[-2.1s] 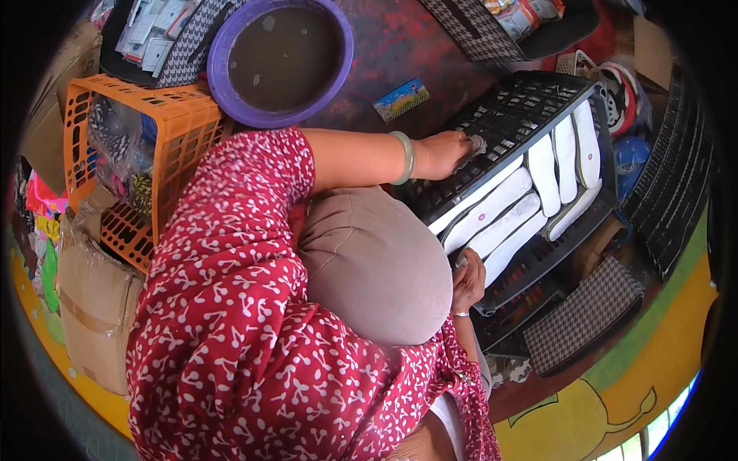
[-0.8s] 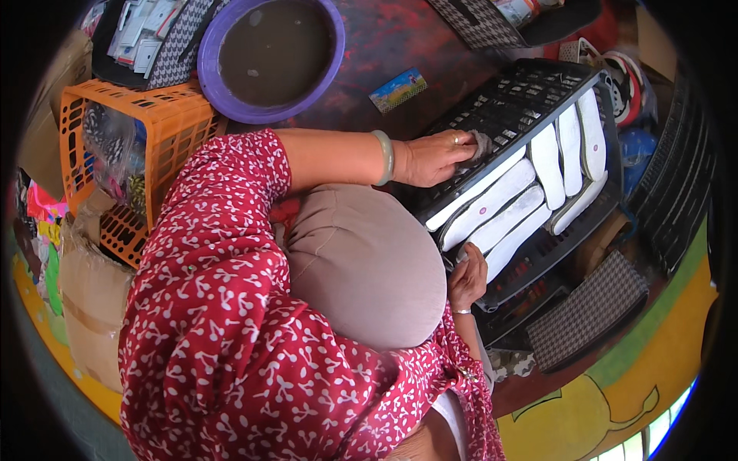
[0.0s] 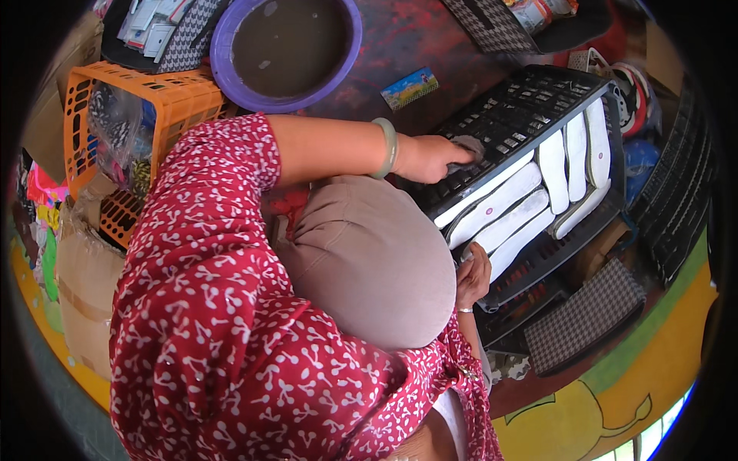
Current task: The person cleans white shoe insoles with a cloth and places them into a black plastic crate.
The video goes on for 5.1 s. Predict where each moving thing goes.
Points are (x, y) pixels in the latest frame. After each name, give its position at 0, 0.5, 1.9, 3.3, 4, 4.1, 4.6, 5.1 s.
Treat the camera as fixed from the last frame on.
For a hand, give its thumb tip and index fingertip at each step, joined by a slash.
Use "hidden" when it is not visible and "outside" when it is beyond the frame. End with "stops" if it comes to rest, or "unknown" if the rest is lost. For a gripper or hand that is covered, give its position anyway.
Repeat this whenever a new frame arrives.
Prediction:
gray cleaning cloth: (469, 149) (452, 141) (469, 156) (438, 177) (453, 169) (446, 161) (477, 139) (431, 131)
left hand: (439, 169)/(473, 162) (428, 149)/(450, 135) (455, 173)/(463, 166) (427, 179)/(444, 169) (431, 186)/(443, 176) (431, 161)/(441, 151) (480, 135)/(487, 131) (416, 157)/(421, 153)

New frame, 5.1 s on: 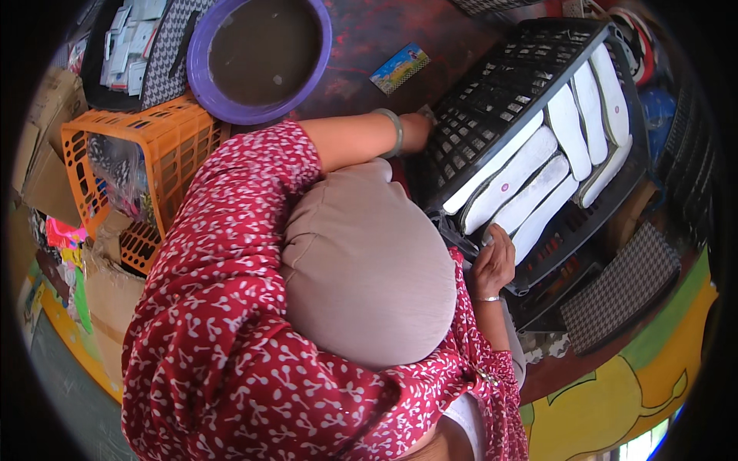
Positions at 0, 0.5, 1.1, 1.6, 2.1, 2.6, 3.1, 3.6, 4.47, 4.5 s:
gray cleaning cloth: (427, 114) (431, 101) (434, 143) (431, 122) (414, 144) (416, 145) (418, 146) (424, 156) (424, 145) (431, 125)
left hand: (415, 145)/(421, 139) (417, 119)/(424, 111) (407, 160)/(424, 156) (413, 130)/(436, 117) (414, 151)/(410, 148) (409, 147)/(402, 147) (401, 157)/(407, 153) (405, 170)/(407, 166) (415, 139)/(423, 143) (416, 126)/(426, 127)

